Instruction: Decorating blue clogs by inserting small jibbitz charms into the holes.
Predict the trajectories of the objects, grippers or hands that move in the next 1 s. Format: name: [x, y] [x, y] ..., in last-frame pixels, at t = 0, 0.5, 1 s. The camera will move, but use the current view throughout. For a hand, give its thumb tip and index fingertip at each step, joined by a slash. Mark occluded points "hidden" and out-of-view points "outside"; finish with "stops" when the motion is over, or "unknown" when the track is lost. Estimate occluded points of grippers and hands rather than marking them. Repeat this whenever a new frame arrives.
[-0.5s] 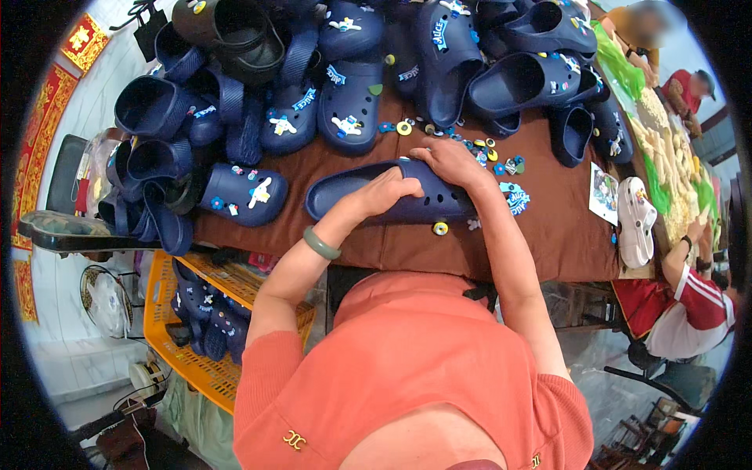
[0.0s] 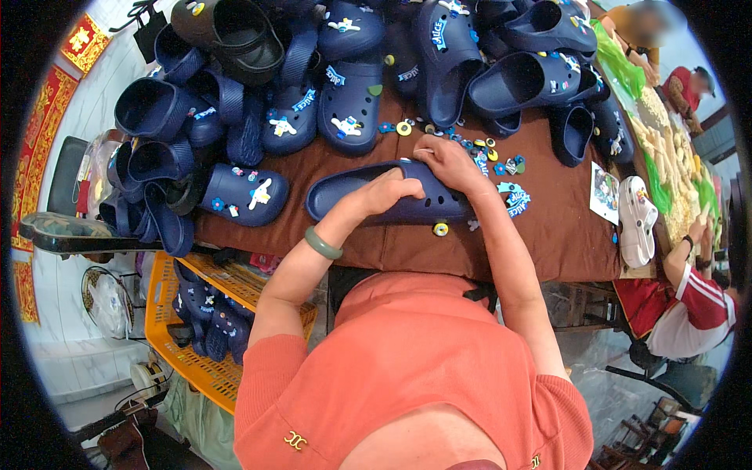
right hand: [417, 152]/[419, 151] [403, 157]/[396, 155] [400, 153]/[402, 153]

